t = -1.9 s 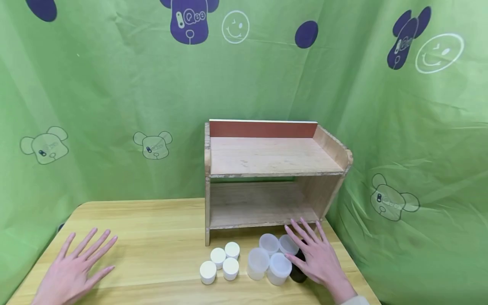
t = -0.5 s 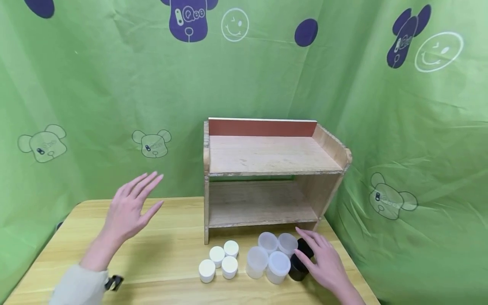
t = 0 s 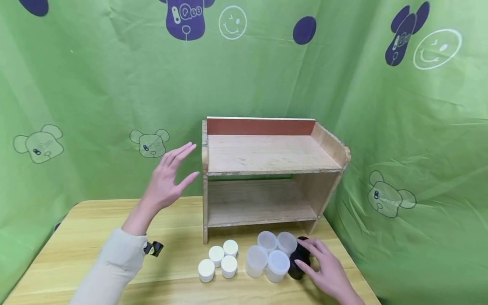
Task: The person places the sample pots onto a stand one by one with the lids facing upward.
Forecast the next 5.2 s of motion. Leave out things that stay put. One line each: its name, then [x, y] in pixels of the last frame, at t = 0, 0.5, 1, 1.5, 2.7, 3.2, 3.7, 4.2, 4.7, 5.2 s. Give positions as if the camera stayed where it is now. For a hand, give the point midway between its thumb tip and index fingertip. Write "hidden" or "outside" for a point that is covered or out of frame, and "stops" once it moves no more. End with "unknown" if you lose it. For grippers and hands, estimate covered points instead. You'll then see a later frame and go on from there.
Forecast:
black sample pot: [298, 267] [298, 267] [299, 267] [300, 266] [304, 250] [304, 241] [304, 234] [303, 228] [304, 210] [304, 190]
left hand: [208, 160] [220, 157] stops
right hand: [307, 248] [304, 259] [304, 262] [305, 262] [313, 245] [312, 237] [312, 230] [312, 224] [314, 207] [315, 187]

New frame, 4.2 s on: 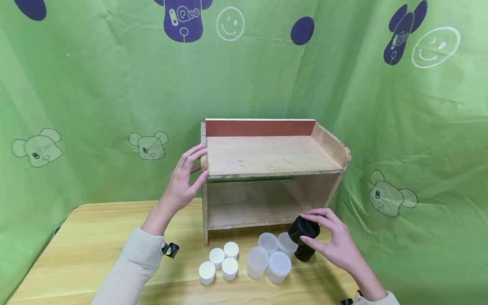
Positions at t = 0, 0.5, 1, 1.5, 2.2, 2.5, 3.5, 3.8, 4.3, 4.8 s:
black sample pot: [303, 230] [304, 211] [304, 191] [299, 174] [285, 161] [275, 153] [233, 133] [225, 132] [222, 134] [219, 135]
right hand: [313, 226] [315, 207] [315, 188] [311, 171] [296, 156] [286, 148] [241, 128] [233, 127] [231, 128] [228, 129]

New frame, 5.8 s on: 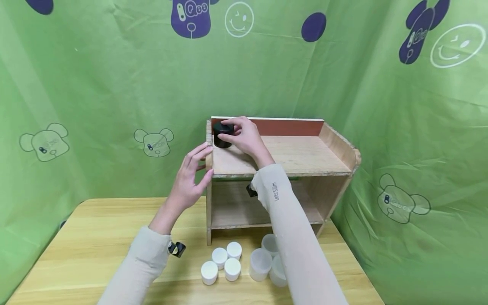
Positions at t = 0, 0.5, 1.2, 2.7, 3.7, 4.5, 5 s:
black sample pot: [308, 253] [308, 253] [308, 253] [308, 253] [310, 252] [315, 247] [317, 241]
right hand: [233, 129] [238, 127] [257, 150] [320, 234] [317, 245] [321, 239] [323, 232]

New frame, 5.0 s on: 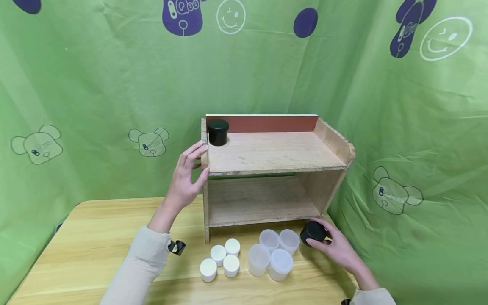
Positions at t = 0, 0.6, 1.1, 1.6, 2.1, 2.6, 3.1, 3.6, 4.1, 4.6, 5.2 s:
black sample pot: [313, 234] [313, 218] [310, 205] [299, 184] [276, 166] [250, 150] [229, 143] [224, 142] stops
right hand: [320, 227] [321, 212] [319, 197] [311, 176] [285, 159] [262, 146] [241, 138] [235, 137] [236, 138] [236, 139] [236, 142]

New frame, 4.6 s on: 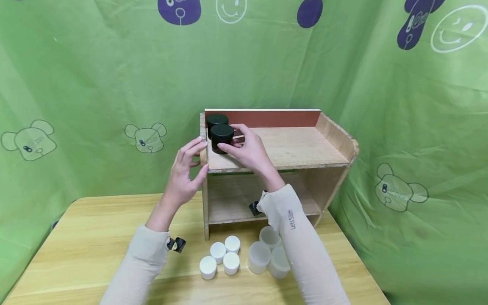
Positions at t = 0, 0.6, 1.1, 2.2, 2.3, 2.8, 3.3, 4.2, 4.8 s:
right hand: [236, 136] [237, 138] [238, 139] [261, 161] [262, 168] [254, 209] [240, 246] [234, 264] [234, 266]

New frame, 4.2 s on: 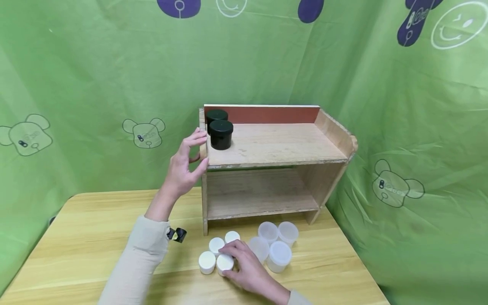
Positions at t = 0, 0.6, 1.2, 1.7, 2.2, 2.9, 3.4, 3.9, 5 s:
small white sample pot: [225, 264] [224, 264] [225, 258] [228, 244] [233, 225] [239, 196] [240, 167] [246, 139] [244, 117]
right hand: [233, 260] [233, 261] [235, 254] [238, 240] [243, 221] [250, 191] [252, 163] [258, 134] [256, 111]

